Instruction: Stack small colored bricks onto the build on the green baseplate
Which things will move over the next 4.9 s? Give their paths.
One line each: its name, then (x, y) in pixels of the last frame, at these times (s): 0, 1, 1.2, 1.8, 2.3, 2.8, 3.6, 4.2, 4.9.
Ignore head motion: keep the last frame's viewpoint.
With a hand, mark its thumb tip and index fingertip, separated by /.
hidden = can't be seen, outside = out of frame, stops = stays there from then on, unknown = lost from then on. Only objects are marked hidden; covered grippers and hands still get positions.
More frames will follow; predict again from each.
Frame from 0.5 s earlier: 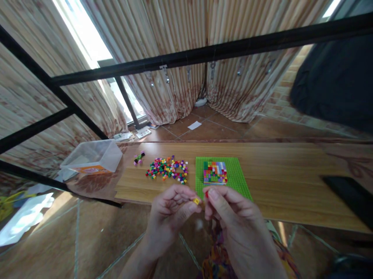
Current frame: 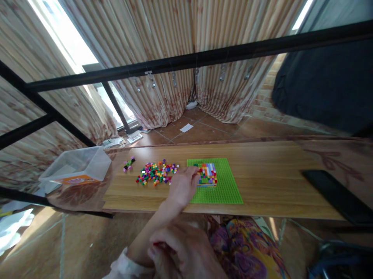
small red brick: (156, 244) hidden hidden hidden hidden (184, 202) (196, 192) hidden hidden
left hand: (198, 175)/(201, 174) (202, 173)/(204, 175) (203, 172)/(204, 174) (201, 175)/(204, 173) (201, 176)/(204, 173) (181, 184)/(180, 176) (193, 198)/(199, 192) (198, 173)/(201, 172) (198, 173)/(201, 173)
right hand: (158, 247)/(152, 253) (150, 253)/(145, 251) (150, 253)/(145, 250) (148, 257)/(147, 256) (153, 252)/(148, 252) (186, 202)/(181, 200) (199, 188)/(192, 188) (160, 241)/(151, 242) (152, 258)/(145, 252)

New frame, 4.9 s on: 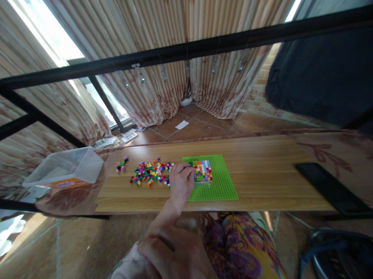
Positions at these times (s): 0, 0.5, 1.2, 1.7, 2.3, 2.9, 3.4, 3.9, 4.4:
small pink brick: hidden hidden hidden hidden hidden (172, 209) (174, 189) hidden hidden
left hand: (193, 171)/(195, 171) (194, 175)/(197, 173) (156, 190)/(160, 186) (164, 185)/(168, 185) (165, 184)/(166, 184) (174, 217)/(173, 216) (178, 188)/(180, 184) (189, 172)/(192, 172) (189, 173)/(192, 174)
right hand: (143, 264)/(136, 259) (145, 266)/(137, 267) (150, 258)/(145, 270) (145, 268)/(145, 273) (155, 241)/(152, 248) (176, 212)/(168, 212) (168, 220)/(160, 221) (159, 238)/(149, 236) (158, 242)/(148, 242)

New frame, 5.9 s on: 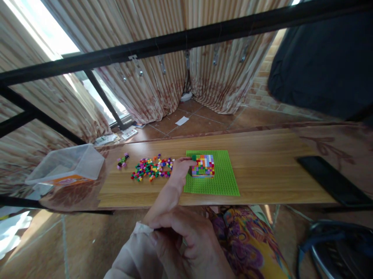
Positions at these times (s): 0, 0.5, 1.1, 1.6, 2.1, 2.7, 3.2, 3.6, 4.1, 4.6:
small dark purple brick: hidden (168, 219) (174, 203) hidden hidden hidden hidden hidden hidden hidden
left hand: (197, 162)/(192, 160) (186, 166)/(184, 165) (173, 203)/(175, 195) (178, 182)/(177, 181) (193, 162)/(193, 164) (195, 162)/(192, 162) (198, 161)/(193, 160) (195, 160)/(192, 162) (196, 154)/(199, 148) (196, 165)/(199, 155)
right hand: (159, 239)/(147, 235) (168, 224)/(157, 225) (177, 207)/(167, 205) (175, 210)/(166, 202) (167, 220)/(156, 222) (161, 234)/(152, 240) (155, 245)/(150, 243) (161, 242)/(161, 249) (154, 239)/(159, 243) (148, 247)/(158, 251)

